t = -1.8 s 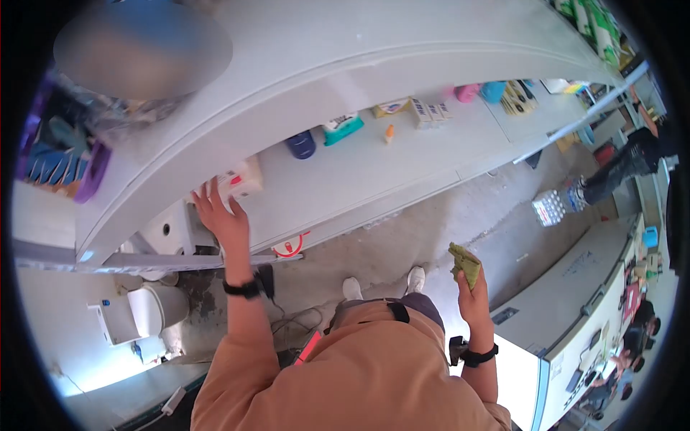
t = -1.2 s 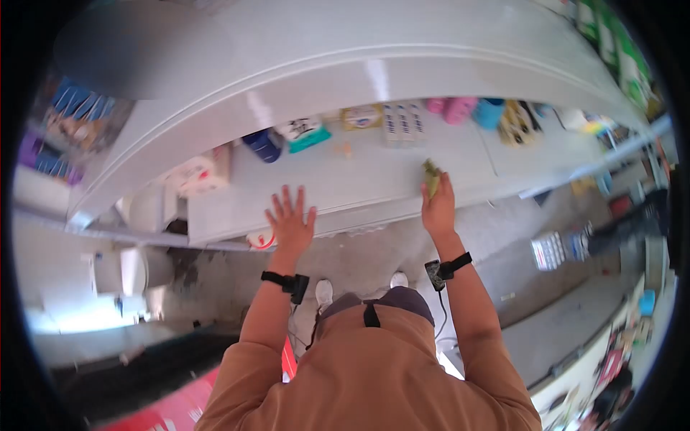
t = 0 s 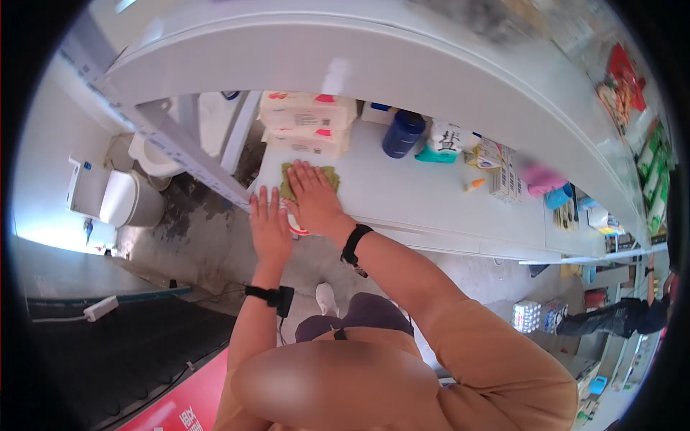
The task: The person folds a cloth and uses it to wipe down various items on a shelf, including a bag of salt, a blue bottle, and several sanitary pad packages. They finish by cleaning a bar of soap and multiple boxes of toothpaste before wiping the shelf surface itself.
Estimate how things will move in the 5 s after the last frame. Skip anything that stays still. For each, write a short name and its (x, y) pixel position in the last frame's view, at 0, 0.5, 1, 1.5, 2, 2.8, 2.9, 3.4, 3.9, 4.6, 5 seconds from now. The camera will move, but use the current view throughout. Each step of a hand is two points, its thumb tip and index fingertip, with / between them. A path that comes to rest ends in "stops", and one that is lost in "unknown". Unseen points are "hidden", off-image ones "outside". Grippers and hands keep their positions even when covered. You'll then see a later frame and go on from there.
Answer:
green cloth: hidden (434, 213) (538, 237) (519, 234) (528, 226) (523, 218) (531, 216) (526, 227) hidden hidden (540, 241)
yellow soap box: (484, 157) (484, 157) (484, 157) (484, 157) (484, 157) (484, 157) (484, 157) hidden hidden hidden (532, 223)
left hand: (281, 211)/(274, 191) (352, 208)/(336, 183) (419, 195)/(394, 175) (416, 195)/(394, 175) unknown

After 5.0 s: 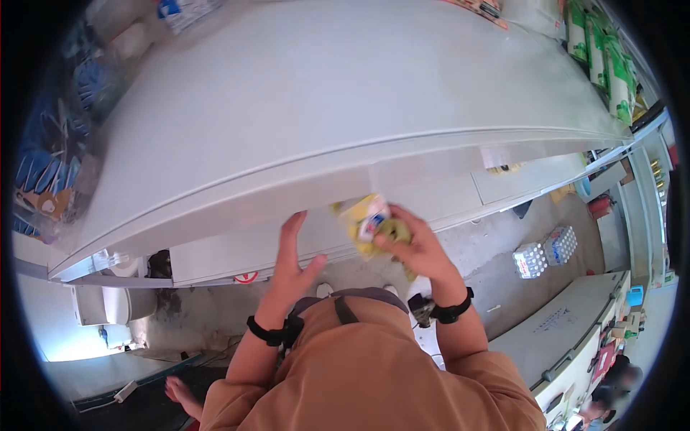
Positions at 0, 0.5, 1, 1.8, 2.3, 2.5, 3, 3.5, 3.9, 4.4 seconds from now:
green cloth: (395, 234) (499, 229) (488, 257) (367, 369) (394, 358) (377, 389) (494, 324) (525, 219) (533, 195) (511, 211)
yellow soap box: (364, 221) (471, 256) (480, 288) (339, 362) (354, 360) (344, 364) (459, 308) (499, 260) (510, 237) (505, 247)
left hand: (315, 244)/(286, 210) (469, 236)/(467, 209) (470, 261)/(457, 225) (315, 367)/(323, 293) (341, 378)/(333, 323) (314, 358)/(326, 299) (448, 285)/(448, 236) (493, 238)/(488, 227) (491, 214)/(481, 204) (500, 241)/(484, 195)
right hand: (376, 236)/(375, 212) (484, 246)/(498, 203) (482, 284)/(481, 233) (361, 390)/(392, 309) (360, 368)/(389, 315) (351, 402)/(376, 333) (481, 346)/(491, 260) (511, 243)/(508, 213) (542, 203)/(508, 182) (514, 218)/(483, 200)

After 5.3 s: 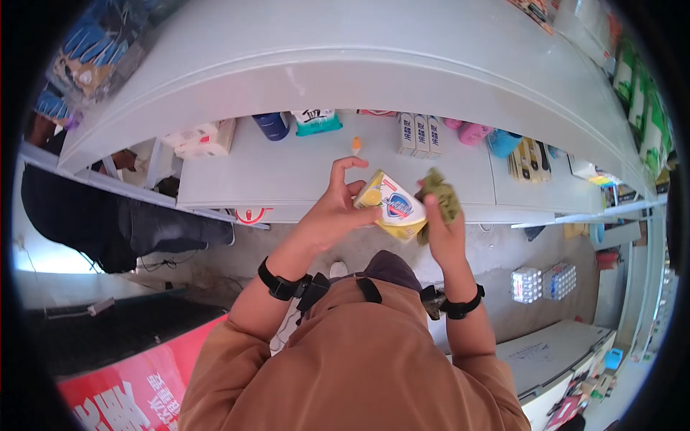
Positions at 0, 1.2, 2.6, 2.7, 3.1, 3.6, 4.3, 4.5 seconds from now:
green cloth: (440, 198) (505, 256) (515, 269) (518, 273) (511, 254) stops
small orange-capped bottle: (356, 145) (356, 145) (356, 145) (356, 145) (306, 147) hidden hidden hidden
left hand: (380, 203)/(370, 171) (372, 119)/(375, 100) (421, 159)/(415, 133) (391, 150)/(390, 127) (324, 151)/(331, 142) (347, 118)/(346, 106) (411, 147)/(404, 129) (419, 156)/(410, 138)
right hand: (431, 193)/(428, 181) (502, 246)/(497, 242) (511, 261)/(508, 257) (514, 264)/(510, 259) (507, 247)/(503, 244) (504, 250)/(502, 247) stops

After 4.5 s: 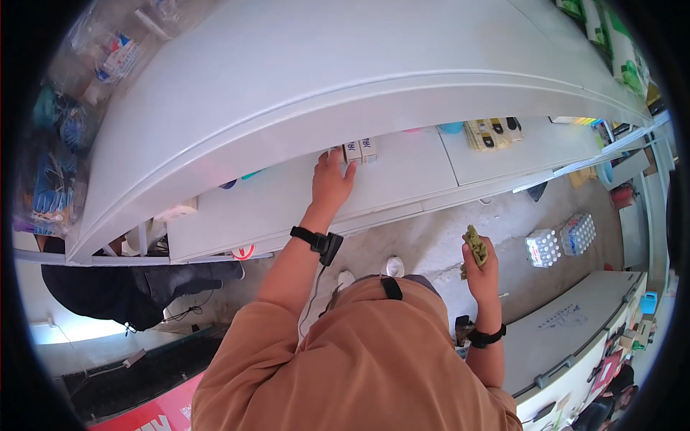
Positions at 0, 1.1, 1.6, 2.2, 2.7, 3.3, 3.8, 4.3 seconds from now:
green cloth: (474, 248) (343, 214) (340, 246) (344, 360) (316, 372) (372, 305) (436, 243) (428, 214)
white toothpaste box: (339, 155) (352, 268) (328, 300) (308, 365) (300, 368) (350, 282) (389, 237) (397, 211)
left hand: (352, 166)/(338, 151) (320, 272)/(345, 253) (281, 298)/(328, 270) (286, 354)/(333, 361) (293, 377)/(317, 344) (342, 311)/(324, 264) (371, 239)/(365, 207) (408, 231)/(386, 201)
right hand: (466, 246)/(469, 240) (340, 238)/(325, 208) (333, 259)/(323, 225) (325, 375)/(340, 322) (293, 381)/(292, 346) (345, 312)/(342, 276) (425, 265)/(426, 222) (414, 237)/(409, 207)

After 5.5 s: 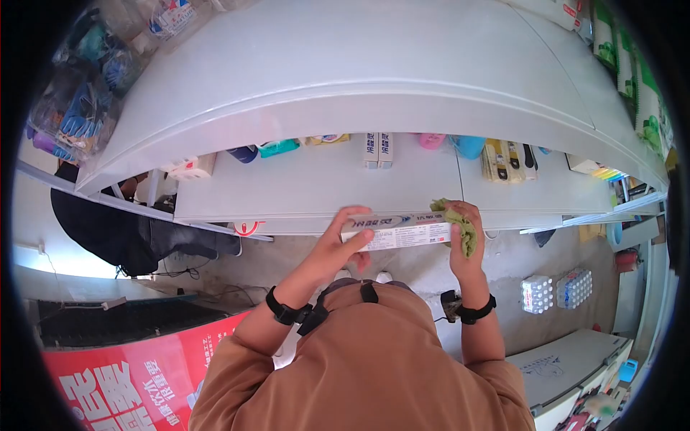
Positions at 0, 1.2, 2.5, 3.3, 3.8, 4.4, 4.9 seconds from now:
green cloth: (458, 223) (420, 273) (452, 303) (391, 224) (335, 265) (368, 316) (334, 356)
white toothpaste box: (397, 230) (340, 183) (361, 138) stops
white toothpaste box: (371, 150) (371, 150) (384, 150) (350, 254) (311, 304) (299, 341) (273, 370)
left hand: (370, 233)/(369, 213) (334, 211)/(337, 190) (386, 177)/(386, 147) (320, 274)/(330, 248) (293, 306)/(301, 296) (268, 336)/(274, 330) (279, 355)/(274, 343)
right hand: (451, 224)/(452, 205) (419, 267)/(422, 258) (455, 298)/(457, 292) (407, 207)/(399, 202) (322, 285)/(308, 263) (361, 313)/(364, 290) (306, 357)/(306, 334)

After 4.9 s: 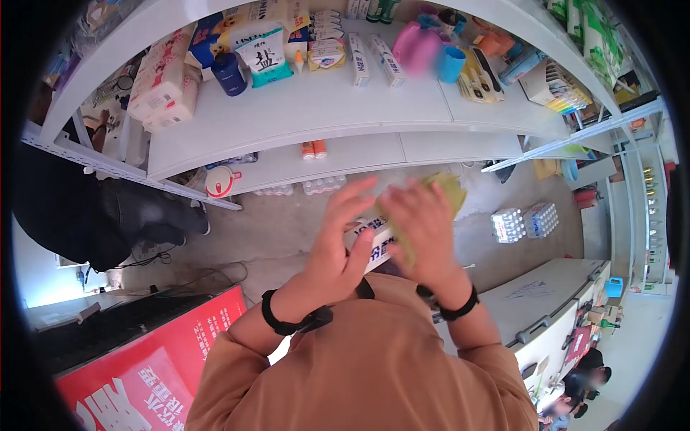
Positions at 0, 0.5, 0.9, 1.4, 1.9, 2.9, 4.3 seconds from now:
green cloth: (429, 210) (444, 163) (497, 142) (547, 113) (482, 102) (462, 82) (433, 85)
white toothpaste box: (379, 237) (449, 171) (499, 129) (539, 106) (487, 99) (459, 60) (438, 93)
left hand: (367, 231)/(373, 197) (396, 184)/(403, 140) (429, 109)/(410, 70) (479, 123)/(473, 127) (427, 91)/(435, 107) (428, 59)/(450, 70) (392, 72)/(410, 82)
right hand: (390, 233)/(390, 196) (432, 171)/(436, 145) (488, 141)/(486, 126) (554, 128)/(547, 105) (457, 117)/(460, 93) (452, 97)/(460, 61) (434, 95)/(419, 66)

